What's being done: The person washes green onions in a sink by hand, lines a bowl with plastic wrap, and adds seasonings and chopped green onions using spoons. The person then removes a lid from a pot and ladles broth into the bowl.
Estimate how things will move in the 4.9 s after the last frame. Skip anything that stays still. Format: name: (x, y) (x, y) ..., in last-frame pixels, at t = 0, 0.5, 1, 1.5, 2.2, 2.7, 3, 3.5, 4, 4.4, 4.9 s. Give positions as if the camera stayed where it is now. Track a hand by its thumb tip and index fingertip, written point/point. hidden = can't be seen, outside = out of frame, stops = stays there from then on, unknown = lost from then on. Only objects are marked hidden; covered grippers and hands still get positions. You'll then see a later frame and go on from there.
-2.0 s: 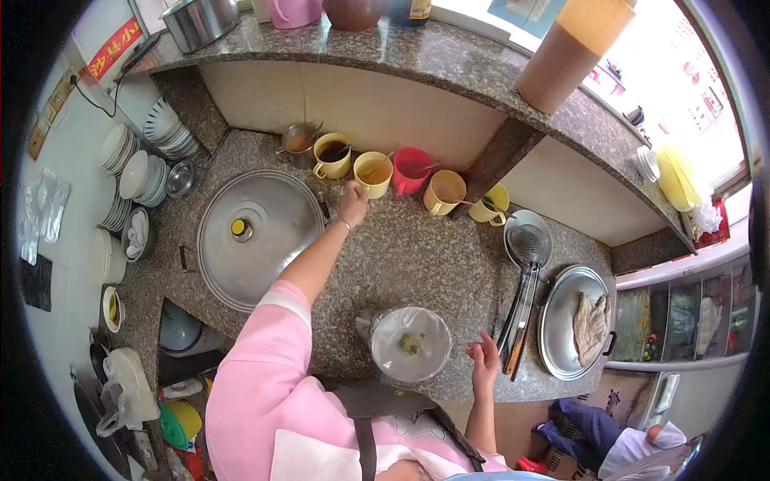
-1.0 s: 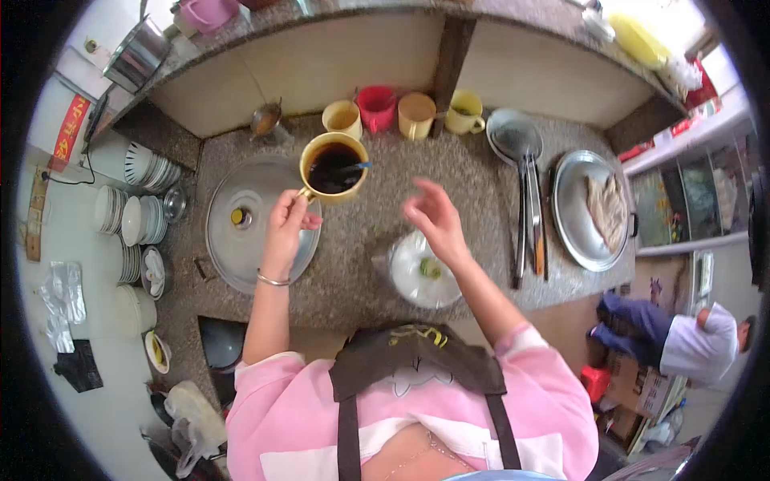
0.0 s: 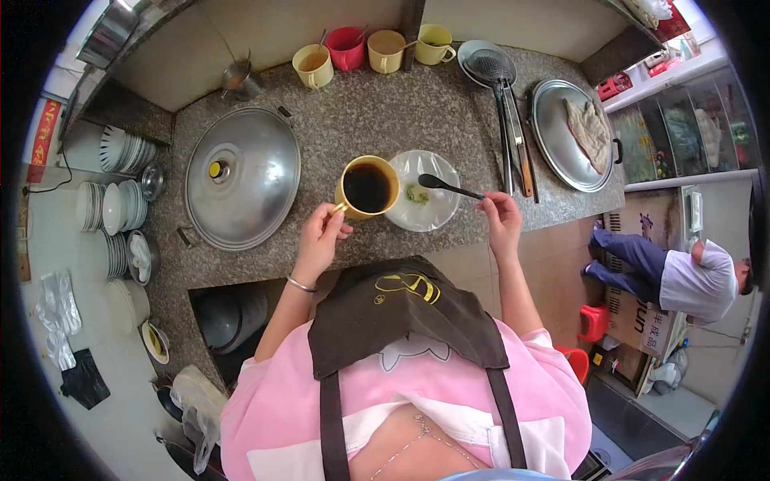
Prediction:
yellow mug of dark sauce: (367, 188) (372, 172) (282, 69) (278, 59) (277, 66) stops
small dark sauce spoon: (448, 186) (413, 166) hidden hidden hidden hidden hidden hidden hidden hidden hidden
large steel pot lid with yellow knob: (242, 178) (242, 178) (242, 178) (242, 178) (242, 180) (198, 188) (153, 265) (162, 315) (158, 286) (174, 246) (201, 210)
long-handled black ladle: (503, 126) (503, 126) (503, 126) (499, 138) (514, 119) (361, 141) (286, 176) (296, 195) (289, 205) (338, 190) (438, 249)
left hand: (341, 213)/(345, 214) (339, 195)/(342, 198) (273, 92)/(277, 96) (285, 73)/(288, 73) (219, 170)/(211, 158) (161, 192)/(155, 181) (115, 275)/(108, 267) (127, 328)/(121, 322) (121, 301)/(115, 293) (137, 259)/(132, 245) (162, 219)/(159, 203)
right hand: (486, 200)/(485, 197) (451, 173)/(450, 167) (501, 165)/(507, 153) (505, 195)/(516, 187) (494, 199)/(495, 206) (369, 267)/(375, 255) (298, 237)/(303, 217) (272, 211)/(274, 208) (288, 249)/(286, 236) (359, 306)/(359, 280) (441, 362)/(447, 339)

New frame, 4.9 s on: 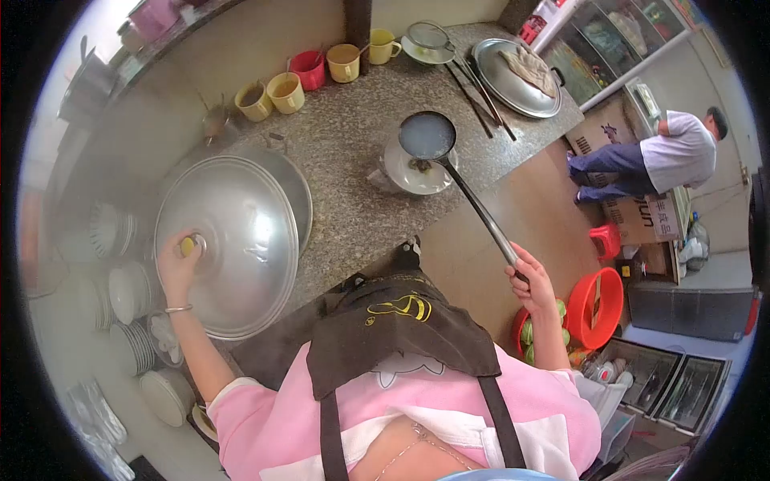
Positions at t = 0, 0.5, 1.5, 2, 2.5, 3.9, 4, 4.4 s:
large steel pot lid with yellow knob: (226, 247) (236, 237) (230, 258) (218, 277) (187, 343) (193, 328) (195, 309) (219, 250)
long-handled black ladle: (463, 189) (481, 206) (484, 214) (463, 205) (300, 229) (321, 213) (342, 203) (442, 191)
left hand: (196, 248)/(188, 234) (204, 235)/(197, 223) (200, 255)/(193, 243) (187, 280)/(179, 268) (164, 357)/(152, 346) (173, 334)/(164, 325) (175, 314)/(165, 303) (193, 251)/(188, 237)
right hand: (520, 261)/(512, 244) (546, 270)/(535, 255) (553, 273)/(543, 258) (543, 279)/(531, 257) (381, 244)/(371, 229) (413, 241)/(398, 229) (438, 247)/(423, 232) (508, 269)/(501, 249)

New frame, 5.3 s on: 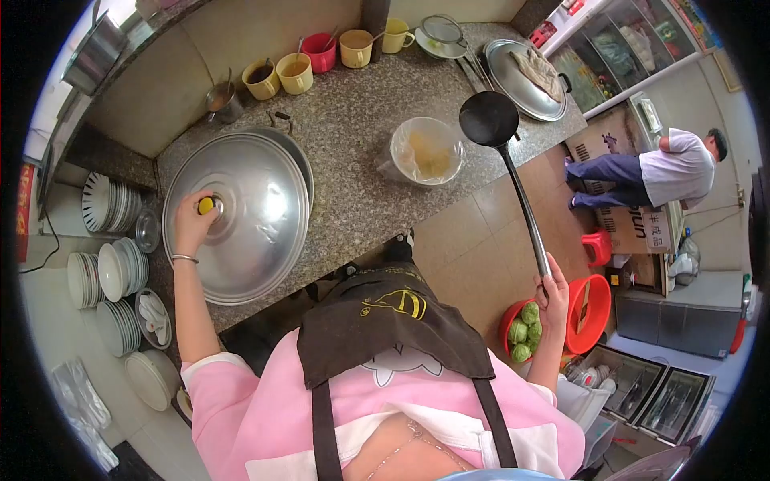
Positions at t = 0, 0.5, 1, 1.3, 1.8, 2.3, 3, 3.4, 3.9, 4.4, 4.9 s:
large steel pot lid with yellow knob: (236, 219) (235, 223) (228, 221) (237, 204) (252, 196) (249, 195) (254, 170) (255, 185) stops
long-handled black ladle: (517, 189) (506, 189) (460, 167) (374, 192) (483, 175) (492, 113) (460, 83) stops
long-handled wire mesh strainer: (468, 57) (468, 57) (468, 57) (468, 57) (468, 57) (468, 57) (468, 57) (468, 57) (471, 69) (523, 59) (610, 96)
left hand: (213, 210)/(209, 194) (209, 220)/(204, 207) (197, 222)/(193, 207) (205, 203)/(200, 189) (240, 185)/(233, 175) (245, 197)/(232, 177) (306, 191)/(295, 183) (352, 165)/(332, 156) (398, 157)/(380, 143) (549, 73)/(542, 61) (565, 55)/(559, 44)
right hand: (546, 276)/(548, 256) (538, 274)/(541, 254) (511, 270)/(510, 246) (452, 271)/(448, 244) (515, 281)/(522, 258) (529, 192)/(534, 174) (513, 141)/(515, 127) (520, 137)/(525, 125) (506, 106)/(509, 101) (573, 121)/(573, 120) (613, 140)/(611, 141)

